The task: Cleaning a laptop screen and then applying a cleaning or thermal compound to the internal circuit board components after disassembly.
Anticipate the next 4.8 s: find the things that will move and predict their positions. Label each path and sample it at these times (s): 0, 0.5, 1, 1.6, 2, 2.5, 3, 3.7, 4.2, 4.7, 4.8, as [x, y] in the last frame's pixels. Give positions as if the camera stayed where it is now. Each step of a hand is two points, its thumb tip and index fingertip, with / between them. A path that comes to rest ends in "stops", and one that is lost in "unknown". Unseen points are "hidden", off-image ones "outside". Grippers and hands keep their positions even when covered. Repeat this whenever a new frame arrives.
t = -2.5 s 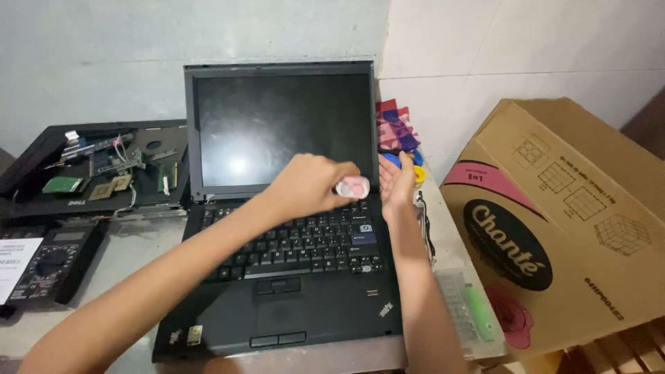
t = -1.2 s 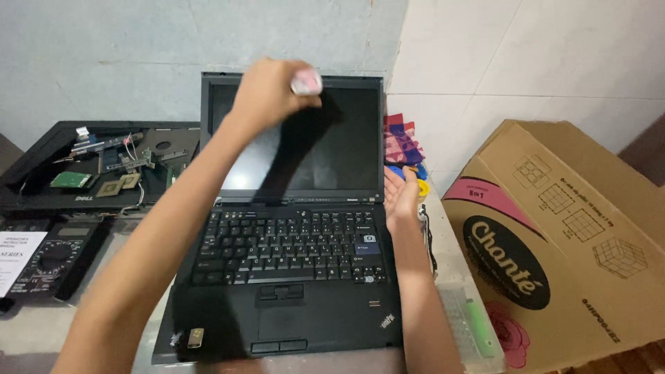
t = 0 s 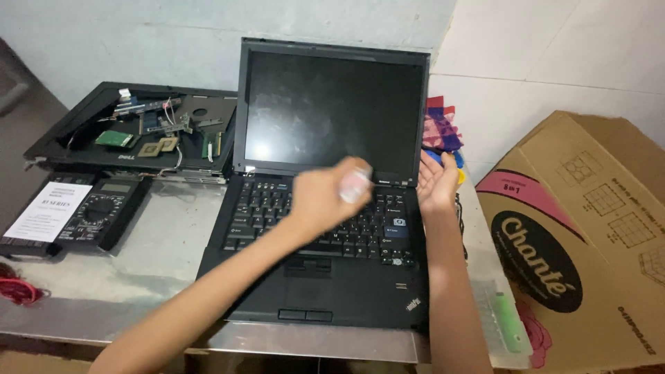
white and pink cleaning brush: [353, 186] [312, 164] [283, 151] [366, 153] [221, 104] [368, 108] [344, 100] [268, 49] [353, 55] [294, 30] [338, 38]
left hand: [370, 193]/[365, 168] [309, 169]/[300, 159] [299, 157]/[291, 141] [380, 162]/[378, 138] [236, 106]/[219, 98] [382, 124]/[369, 98] [344, 106]/[332, 83] [276, 54]/[259, 50] [375, 66]/[354, 55] [296, 30]/[281, 24] [337, 36]/[322, 23]
right hand: [444, 151]/[418, 149] [444, 152]/[418, 149] [444, 154]/[419, 150] [438, 152]/[415, 148] [441, 152]/[418, 149] [439, 152]/[419, 147] [439, 154]/[419, 148] [441, 156]/[420, 150] [426, 156]/[422, 150] [418, 161]/[420, 148] [416, 160]/[420, 147]

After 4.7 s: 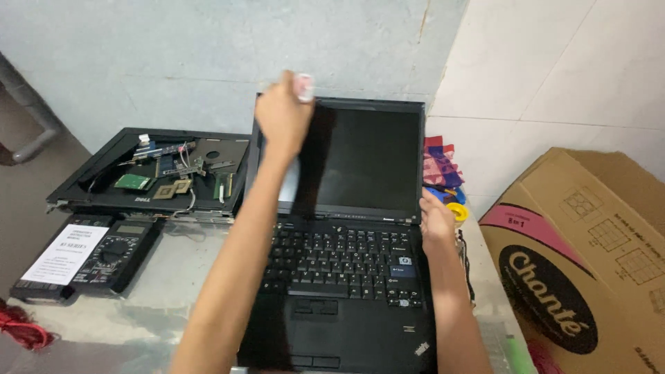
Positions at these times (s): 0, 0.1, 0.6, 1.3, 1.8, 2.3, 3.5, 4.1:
white and pink cleaning brush: [303, 89] [343, 94] [436, 79] [276, 80] [265, 85] [199, 137] [251, 200] [246, 190]
left hand: [305, 89]/[292, 84] [341, 93]/[328, 82] [451, 77]/[433, 89] [289, 81]/[280, 86] [273, 77]/[265, 85] [204, 123]/[192, 129] [263, 213]/[257, 197] [259, 206]/[259, 181]

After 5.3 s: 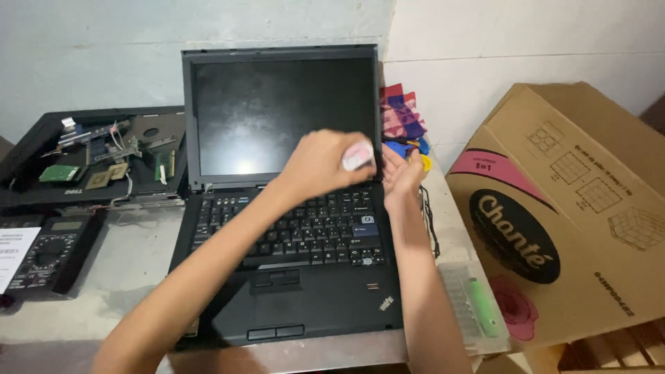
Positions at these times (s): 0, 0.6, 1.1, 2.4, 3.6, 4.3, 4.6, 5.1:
white and pink cleaning brush: [357, 158] [378, 53] [354, 25] [142, 176] [256, 175] [265, 187] [130, 212] [120, 253]
left hand: [370, 174]/[368, 151] [387, 76]/[387, 48] [375, 29]/[358, 24] [143, 178]/[121, 194] [237, 201]/[227, 196] [273, 202]/[242, 204] [114, 224]/[73, 255] [99, 277]/[54, 305]

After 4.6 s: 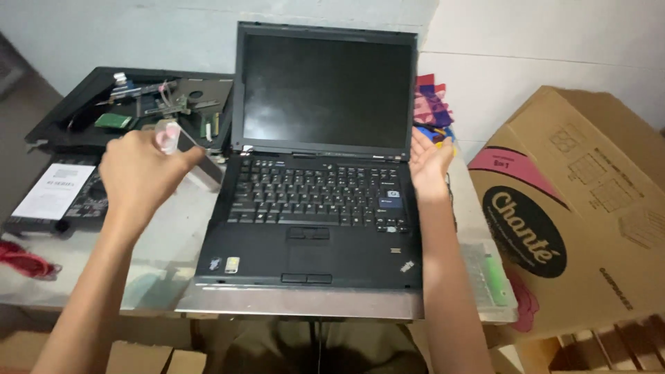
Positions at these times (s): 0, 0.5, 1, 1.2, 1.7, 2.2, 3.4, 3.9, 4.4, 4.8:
white and pink cleaning brush: [190, 154] [178, 188] [79, 212] [80, 214] [123, 220] [132, 221] stops
left hand: [199, 149]/[164, 170] [186, 189]/[151, 206] [54, 205]/[40, 227] [52, 239]/[63, 234] [100, 253]/[109, 216] [179, 240]/[187, 242] [215, 235]/[184, 242] [220, 235]/[185, 239] [221, 237]/[188, 241] [221, 236]/[189, 242]
right hand: [450, 137]/[410, 128] [444, 133]/[409, 128] [421, 110]/[415, 104] [310, 176]/[311, 178] [231, 284]/[235, 230] [195, 229]/[236, 227] [407, 233]/[413, 232] [422, 212]/[419, 235] [423, 218]/[411, 233] [423, 225]/[415, 229]

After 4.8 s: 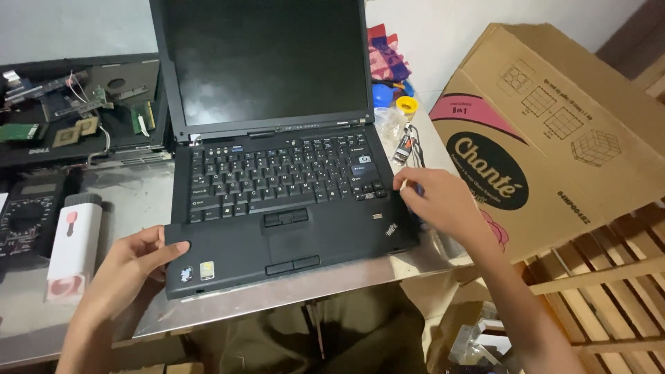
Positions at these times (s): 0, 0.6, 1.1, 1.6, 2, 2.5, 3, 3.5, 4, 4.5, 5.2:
black laptop palm rest panel: [290, 244] [293, 244] [292, 244] [262, 248] [206, 264] [144, 267] [123, 266] [203, 243] [267, 244] [277, 227] [297, 189]
left hand: [186, 245]/[148, 260] [186, 246]/[152, 271] [180, 233]/[159, 223] [165, 226]/[143, 226] [283, 244]/[265, 199] [283, 264]/[252, 220] [253, 272]/[218, 222] [268, 254]/[252, 219] [219, 287]/[156, 229] [199, 269]/[161, 229] [181, 223]/[153, 168]
right hand: [409, 187]/[400, 193] [404, 168]/[401, 191] [394, 198]/[401, 196] [378, 208]/[383, 200] [359, 215]/[345, 189] [303, 241]/[295, 210] [274, 246]/[259, 228] [333, 239]/[333, 237] [396, 244]/[394, 240] [407, 211]/[409, 203] [433, 171]/[422, 184]

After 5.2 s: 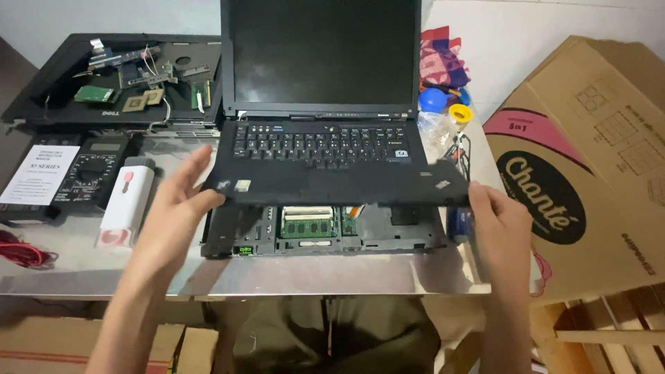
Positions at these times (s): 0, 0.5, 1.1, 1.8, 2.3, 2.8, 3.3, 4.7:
black laptop palm rest panel: [332, 185] [324, 194] [324, 220] [317, 237] [327, 249] [320, 268] [321, 262] [324, 251]
left hand: [220, 200]/[204, 145] [219, 205]/[207, 144] [219, 246]/[196, 174] [207, 253]/[200, 232] [208, 268]/[209, 260] [206, 289]/[206, 285] [204, 278]/[215, 267] [129, 241]/[151, 221]
right hand: [479, 189]/[463, 201] [464, 183]/[454, 201] [455, 236]/[451, 223] [446, 247]/[445, 244] [473, 236]/[444, 236] [472, 259]/[450, 243] [487, 246]/[453, 245] [452, 253]/[458, 238]

